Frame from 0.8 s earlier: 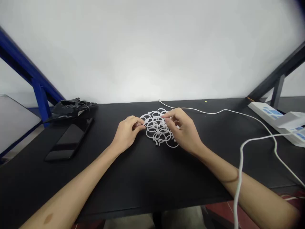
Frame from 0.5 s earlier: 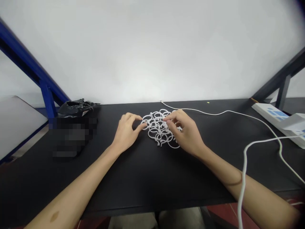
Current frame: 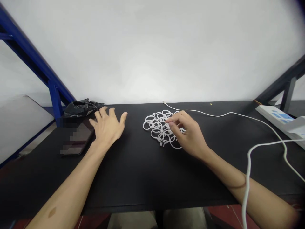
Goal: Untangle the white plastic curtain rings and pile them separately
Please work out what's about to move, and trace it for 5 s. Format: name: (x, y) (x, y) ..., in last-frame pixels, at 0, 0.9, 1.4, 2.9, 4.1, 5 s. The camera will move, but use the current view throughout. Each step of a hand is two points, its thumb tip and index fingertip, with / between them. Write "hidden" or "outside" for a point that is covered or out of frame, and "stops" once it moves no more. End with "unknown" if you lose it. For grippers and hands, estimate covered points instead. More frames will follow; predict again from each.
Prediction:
white plastic curtain ring: hidden hidden hidden hidden (151, 130) (120, 121)
left hand: (125, 113)/(115, 110) (140, 128)/(139, 123) (140, 128)/(139, 123) (151, 130)/(150, 121) (158, 137)/(153, 129) (146, 128)/(150, 121)
right hand: (170, 123)/(167, 125) (172, 120)/(169, 122) (172, 121)/(169, 123) (165, 128)/(162, 129) (159, 133)/(157, 127) (160, 133)/(161, 129)

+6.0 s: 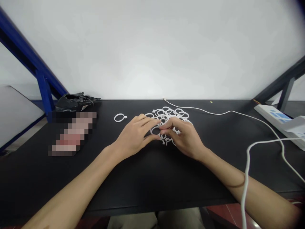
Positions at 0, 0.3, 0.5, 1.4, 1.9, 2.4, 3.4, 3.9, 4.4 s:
white plastic curtain ring: (161, 126) (156, 128) (139, 117) (117, 113) (115, 111) (113, 111) (114, 113) (120, 118) hidden
left hand: (161, 136)/(162, 123) (161, 136)/(160, 124) (145, 120)/(142, 112) (120, 116)/(119, 111) (118, 113)/(114, 108) (117, 113)/(112, 109) (117, 116)/(112, 108) (122, 123)/(124, 116) (140, 122)/(137, 102)
right hand: (162, 130)/(163, 133) (161, 130)/(161, 130) (163, 126)/(161, 119) (164, 126)/(162, 124) (168, 122)/(169, 118) (168, 124)/(167, 118) (169, 123)/(165, 125) (167, 122)/(164, 123) (164, 125)/(160, 127)

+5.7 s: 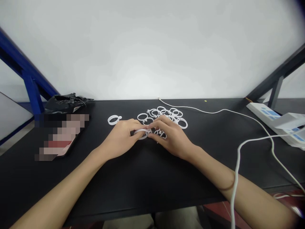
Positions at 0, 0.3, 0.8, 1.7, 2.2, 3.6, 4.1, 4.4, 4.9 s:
white plastic curtain ring: (142, 131) (144, 132) (146, 132) (112, 114) (112, 118) (111, 119) (112, 120) stops
left hand: (145, 129)/(148, 135) (149, 133)/(151, 132) (154, 137)/(151, 129) (117, 115)/(115, 111) (117, 121)/(116, 115) (117, 124)/(117, 119) (118, 125)/(116, 120) (120, 125)/(117, 117) (121, 125)/(119, 121)
right hand: (150, 135)/(147, 130) (152, 133)/(151, 131) (153, 129)/(151, 129) (157, 124)/(154, 119) (155, 126)/(153, 122) (154, 127)/(152, 125) (123, 128)/(121, 118) (122, 124)/(122, 121) (122, 123)/(119, 121)

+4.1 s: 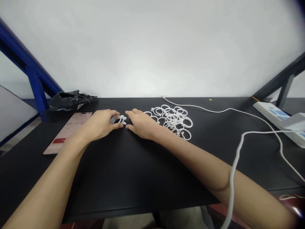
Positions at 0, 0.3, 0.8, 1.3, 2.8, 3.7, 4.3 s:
white plastic curtain ring: (148, 114) (148, 114) (148, 114) (148, 114) (140, 119) (133, 118) (120, 114)
left hand: (122, 123)/(120, 118) (124, 124)/(120, 115) (125, 123)/(122, 119) (122, 122)/(121, 113) (134, 122)/(131, 107) (137, 124)/(135, 113) (124, 118)/(121, 107)
right hand: (127, 126)/(125, 116) (126, 122)/(125, 119) (127, 122)/(123, 119) (147, 109)/(144, 108) (147, 119)/(143, 117) (144, 117)/(145, 113) (150, 119)/(151, 121)

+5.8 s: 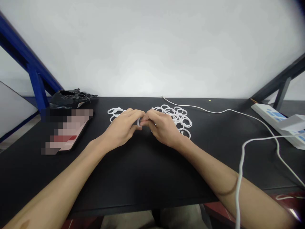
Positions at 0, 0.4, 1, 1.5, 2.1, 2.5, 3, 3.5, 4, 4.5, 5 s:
white plastic curtain ring: (139, 121) (131, 113) (126, 115) hidden hidden hidden hidden hidden hidden hidden hidden
white plastic curtain ring: hidden hidden hidden (142, 116) (141, 116) (141, 114) (137, 108) (137, 113) (141, 120) (123, 106) (126, 115)
left hand: (140, 124)/(144, 122) (136, 118)/(134, 108) (132, 117)/(132, 108) (141, 121)/(142, 112) (140, 118)/(141, 117) (141, 118)/(136, 116) (139, 114)/(132, 112) (144, 122)/(140, 108) (148, 124)/(146, 114) (129, 110)/(127, 99) (131, 114)/(134, 105)
right hand: (144, 120)/(144, 126) (151, 112)/(153, 107) (156, 115)/(157, 116) (145, 119)/(143, 120) (150, 119)/(143, 107) (149, 118)/(142, 105) (146, 123)/(145, 111) (145, 116)/(144, 115) (146, 116)/(142, 117) (144, 118)/(146, 113) (149, 121)/(149, 124)

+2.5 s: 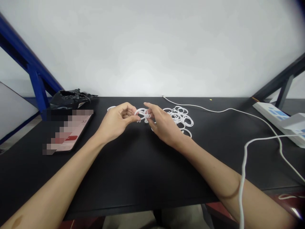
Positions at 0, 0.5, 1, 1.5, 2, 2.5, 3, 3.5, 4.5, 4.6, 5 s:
white plastic curtain ring: (142, 113) (137, 108) (138, 113) (141, 119) (124, 106) (127, 114) hidden hidden hidden hidden hidden
white plastic curtain ring: hidden hidden hidden hidden (147, 119) (147, 119) (144, 118) (144, 118) (145, 116) (144, 115) (145, 113)
left hand: (141, 118)/(136, 116) (140, 114)/(133, 112) (145, 122)/(140, 108) (148, 124)/(146, 113) (129, 109)/(127, 99) (131, 114)/(134, 105) (141, 119)/(144, 117) (139, 120)/(140, 121) (139, 117)/(145, 110) (139, 117)/(143, 105) (145, 120)/(146, 108)
right hand: (150, 118)/(142, 105) (147, 123)/(145, 111) (145, 116)/(144, 114) (146, 116)/(142, 117) (145, 118)/(146, 113) (149, 121)/(149, 123) (152, 120)/(146, 118) (153, 117)/(153, 118) (143, 122)/(143, 109) (144, 122)/(144, 109) (144, 118)/(144, 110)

